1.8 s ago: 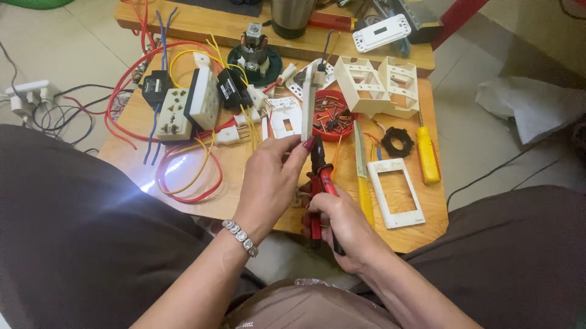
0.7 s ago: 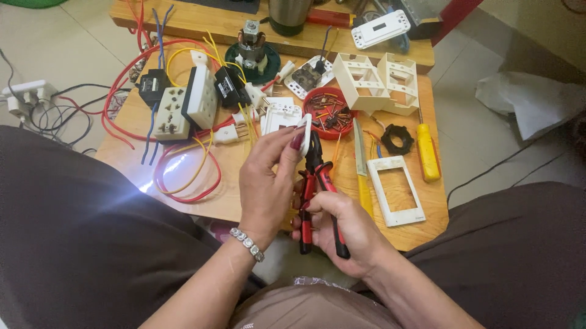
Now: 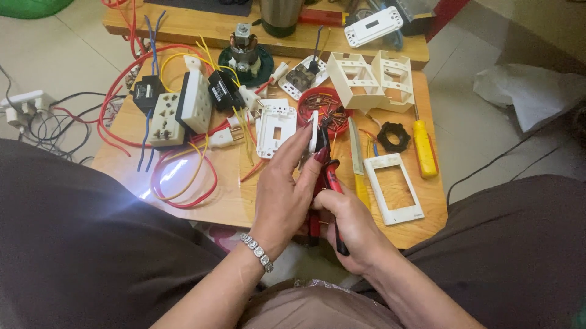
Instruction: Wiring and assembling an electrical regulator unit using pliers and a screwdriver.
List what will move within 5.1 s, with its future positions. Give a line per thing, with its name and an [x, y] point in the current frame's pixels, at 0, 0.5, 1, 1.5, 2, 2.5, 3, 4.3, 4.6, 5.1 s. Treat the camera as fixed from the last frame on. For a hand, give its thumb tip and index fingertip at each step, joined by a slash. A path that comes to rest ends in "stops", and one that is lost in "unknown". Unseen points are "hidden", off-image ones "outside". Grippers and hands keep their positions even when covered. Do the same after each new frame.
white plastic switch mounting plate: [313, 133] [312, 125] [294, 135] [293, 127] [290, 137] [301, 128] [301, 132] [290, 141] [287, 141] [289, 145]
red and black pliers: [325, 169] [329, 165] [314, 174] [311, 176] [314, 174] [319, 170] [322, 169] [314, 172] stops
left hand: [316, 163]/[310, 128] [301, 146]/[300, 113] [309, 156]/[293, 113] [288, 141]/[295, 121] [300, 149]/[293, 116] [291, 126]/[294, 117] [304, 132]/[295, 113] [290, 145]/[291, 136] [292, 145]/[293, 137] [295, 146]/[293, 132]
right hand: [314, 202]/[300, 190] [318, 199]/[301, 164] [317, 208]/[299, 189] [313, 210]/[296, 192] [315, 211]/[297, 192] [306, 206]/[309, 185] [308, 209]/[306, 181] [300, 194]/[298, 181] [303, 190]/[297, 185] [302, 198]/[303, 189]

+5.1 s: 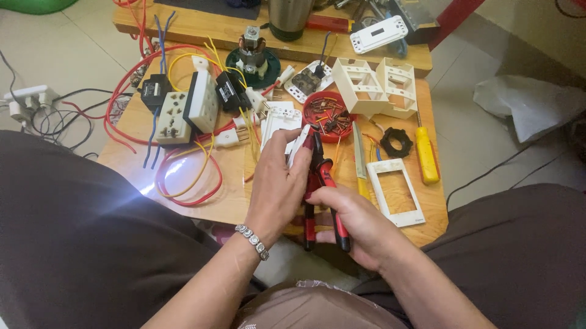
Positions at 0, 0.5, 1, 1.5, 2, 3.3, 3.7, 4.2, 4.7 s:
white plastic switch mounting plate: [299, 144] [301, 146] [301, 146] [318, 129] [307, 138] [309, 136] [321, 145] [332, 145] [295, 131]
red and black pliers: [320, 171] [320, 172] [319, 172] [333, 161] [319, 163] [300, 167] [308, 172] [307, 171] [282, 162]
left hand: [305, 145]/[302, 132] [307, 145]/[302, 134] [309, 145]/[302, 131] [335, 158]/[316, 170] [344, 174]/[336, 181] [308, 179]/[296, 188] [311, 190]/[299, 176] [300, 198]/[296, 161] [265, 188]/[256, 159]
right hand: [310, 196]/[309, 189] [301, 200]/[308, 184] [307, 203]/[299, 199] [318, 181]/[316, 170] [296, 201]/[327, 167] [315, 153]/[317, 147] [312, 157]/[312, 158] [321, 156]/[322, 153] [333, 180]/[344, 178]

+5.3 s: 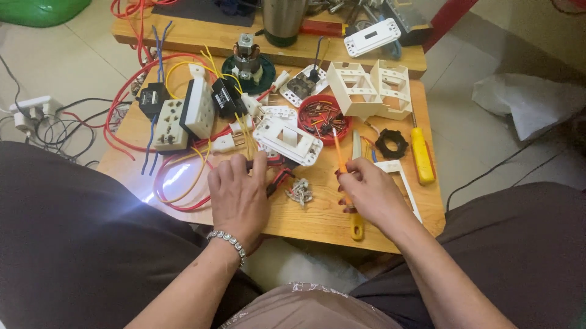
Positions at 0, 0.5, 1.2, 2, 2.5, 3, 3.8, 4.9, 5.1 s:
white plastic switch mounting plate: [287, 140] [305, 152] [307, 155] stops
red and black pliers: [279, 169] [290, 174] stops
small orange screwdriver: [342, 167] [357, 187] [352, 185] [346, 180] [347, 181] [347, 177] [342, 177] [336, 185] [336, 185]
left hand: [262, 184]/[259, 160] [270, 181]/[274, 163] [264, 184]/[277, 164] [266, 188]/[280, 165] [268, 188]/[281, 164] [274, 183]/[280, 165] [274, 184]/[280, 166] [269, 184]/[277, 165] [269, 185]/[279, 164]
right hand: [341, 182]/[344, 174] [365, 194]/[360, 189] [359, 187]/[356, 182] [361, 184]/[353, 180] [358, 180]/[347, 189] [360, 178]/[349, 178] [356, 177]/[361, 186] [396, 142]/[406, 128] [416, 143]/[431, 131]

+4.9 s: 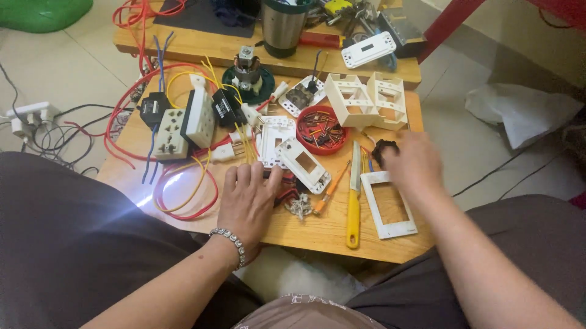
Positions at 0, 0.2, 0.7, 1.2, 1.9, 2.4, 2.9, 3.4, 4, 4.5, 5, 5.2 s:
large yellow and red screwdriver: [416, 164] [416, 164] [427, 171] [454, 274] [441, 289] [442, 282] [445, 264] [444, 251] [435, 246] [433, 248] [443, 257] [446, 257]
left hand: [265, 191]/[274, 172] [265, 191]/[275, 171] [269, 185]/[273, 167] [272, 186]/[277, 170] [277, 191]/[279, 172] [272, 191]/[277, 172] [271, 189]/[278, 168] [273, 187]/[279, 168] [271, 186]/[275, 170] [281, 185]/[276, 168] [271, 187]/[277, 169] [270, 186]/[277, 168]
right hand: [391, 151]/[401, 137] [410, 152]/[425, 140] [423, 159]/[425, 150] [435, 242]/[409, 231] [420, 244]/[404, 250] [420, 236]/[398, 279] [422, 224]/[401, 228] [421, 230]/[392, 233] [409, 221]/[388, 217] [400, 220]/[388, 229] [407, 227]/[399, 256] [414, 228]/[399, 246]

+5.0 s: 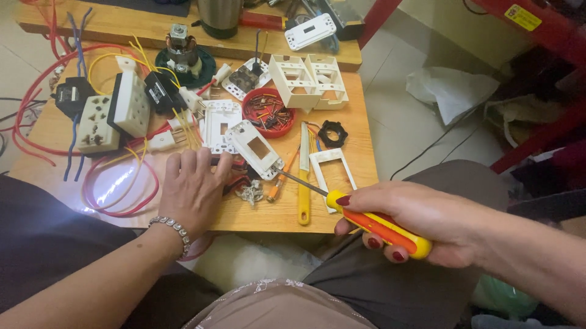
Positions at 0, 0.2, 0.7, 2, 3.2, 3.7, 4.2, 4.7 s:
white plastic switch mounting plate: [255, 149] [255, 149] [256, 150] [243, 138] stops
red and black pliers: [238, 171] [238, 171] [237, 172] [225, 159] stops
large yellow and red screwdriver: [379, 225] [381, 224] [379, 221] [355, 190] [348, 162] [339, 164] [362, 193] [345, 171]
left hand: [216, 176]/[222, 156] [215, 175]/[221, 155] [219, 174]/[221, 156] [206, 159]/[209, 140] [198, 162]/[210, 147] [200, 160]/[210, 147] [198, 160]/[210, 146] [209, 164]/[209, 152]
right hand: [349, 202]/[343, 231] [355, 202]/[343, 221] [353, 197]/[345, 215] [338, 178]/[332, 195] [340, 170]/[337, 178] [336, 178]/[342, 169] [339, 185]/[334, 203] [339, 180]/[349, 196]

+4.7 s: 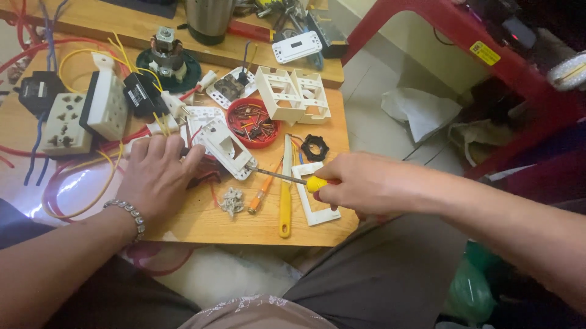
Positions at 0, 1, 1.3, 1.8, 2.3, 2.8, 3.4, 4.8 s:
white plastic switch mounting plate: [227, 150] [220, 143] [223, 141] [213, 137] [214, 136] [236, 132] [237, 139] [196, 145]
red and black pliers: [208, 170] [201, 166] [207, 168] [212, 165] [216, 167] [243, 169] [246, 176] [253, 179]
large yellow and red screwdriver: [343, 193] [399, 250] [381, 188] [351, 157] [345, 147] stops
left hand: [192, 170]/[193, 159] [189, 171]/[186, 153] [195, 176]/[193, 154] [207, 196]/[191, 161] [225, 192]/[193, 161] [247, 202]/[220, 152] [205, 154]/[222, 167] [177, 166]/[189, 168]
right hand: [326, 193]/[335, 208] [352, 222]/[345, 186] [354, 181]/[362, 162] [336, 151]/[347, 138] [328, 139]/[333, 121] [245, 170]/[235, 168] [243, 167]/[245, 174] [260, 189]/[272, 165]

